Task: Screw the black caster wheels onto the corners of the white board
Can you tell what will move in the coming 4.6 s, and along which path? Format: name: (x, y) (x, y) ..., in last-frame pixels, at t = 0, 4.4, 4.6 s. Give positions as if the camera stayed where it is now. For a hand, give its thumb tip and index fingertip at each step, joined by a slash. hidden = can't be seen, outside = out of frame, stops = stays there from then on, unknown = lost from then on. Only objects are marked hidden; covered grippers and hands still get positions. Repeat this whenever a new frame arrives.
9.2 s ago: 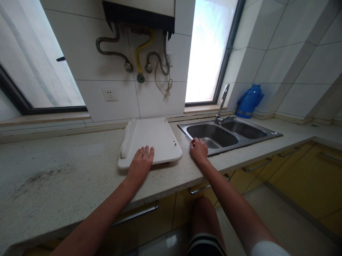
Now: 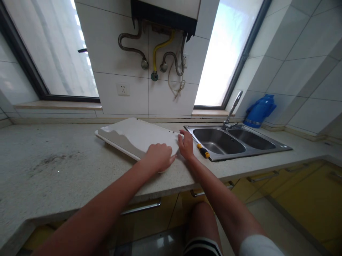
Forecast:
white board with casters: (140, 138) (134, 149) (134, 150)
right hand: (179, 135)/(178, 132) (174, 133)/(179, 143) (174, 135)/(179, 144)

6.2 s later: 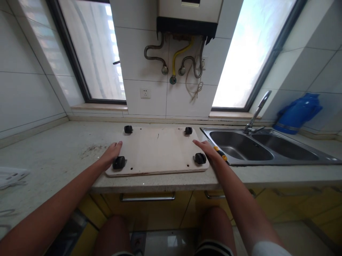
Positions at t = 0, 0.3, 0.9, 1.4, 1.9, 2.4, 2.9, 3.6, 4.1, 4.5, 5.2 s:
yellow and black screwdriver: (217, 149) (217, 148) (217, 147) (161, 104) (132, 108) (132, 111) (130, 113) stops
left hand: (121, 141)/(122, 147) (120, 137)/(119, 141) (130, 132)/(127, 125) (129, 131)/(127, 124) (125, 132)/(125, 125) (126, 132)/(125, 125) (126, 132)/(125, 125) (126, 132)/(126, 126) (127, 132)/(126, 126) (127, 133)/(127, 126) (129, 133)/(127, 126)
right hand: (192, 142)/(194, 145) (207, 138)/(207, 144) (218, 149)/(222, 148) (163, 96)/(171, 91) (128, 102)/(127, 97) (127, 104)/(126, 101) (122, 101)/(124, 103) (124, 104)/(123, 104) (124, 103)/(124, 105) (126, 103)/(125, 105) (126, 105)/(125, 104)

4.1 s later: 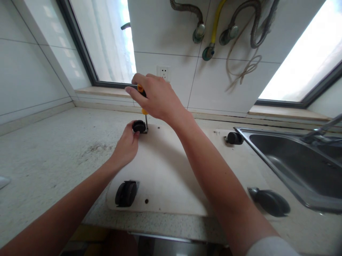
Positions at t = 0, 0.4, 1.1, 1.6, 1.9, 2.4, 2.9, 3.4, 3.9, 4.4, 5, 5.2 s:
right hand: (133, 87)/(133, 91) (137, 88)/(135, 90) (137, 91)/(136, 88) (138, 93)/(137, 83) (141, 95)/(140, 86) (141, 95)/(140, 88) (132, 94)/(136, 97) (134, 92)/(137, 90) (139, 91)/(135, 87) (134, 88)/(138, 83) (142, 91)/(143, 90) (133, 97)/(133, 90)

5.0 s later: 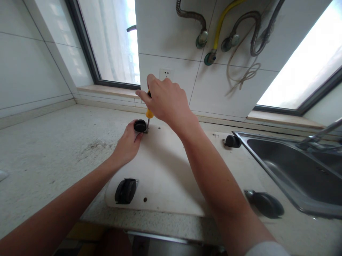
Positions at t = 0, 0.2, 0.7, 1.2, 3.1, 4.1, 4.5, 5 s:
yellow and black screwdriver: (150, 112) (145, 112) (146, 111) (149, 105) (149, 82) (133, 112) (132, 109) (132, 109)
left hand: (141, 133)/(139, 121) (141, 133)/(140, 121) (141, 133)/(139, 120) (139, 133)/(135, 117) (99, 127)/(87, 137) (140, 134)/(142, 123) (138, 134)/(141, 121) (139, 133)/(143, 124)
right hand: (146, 92)/(147, 91) (138, 97)/(138, 90) (142, 96)/(142, 91) (148, 90)/(145, 82) (150, 64)/(152, 53) (136, 103)/(129, 98) (131, 104)/(124, 100) (131, 101)/(129, 99)

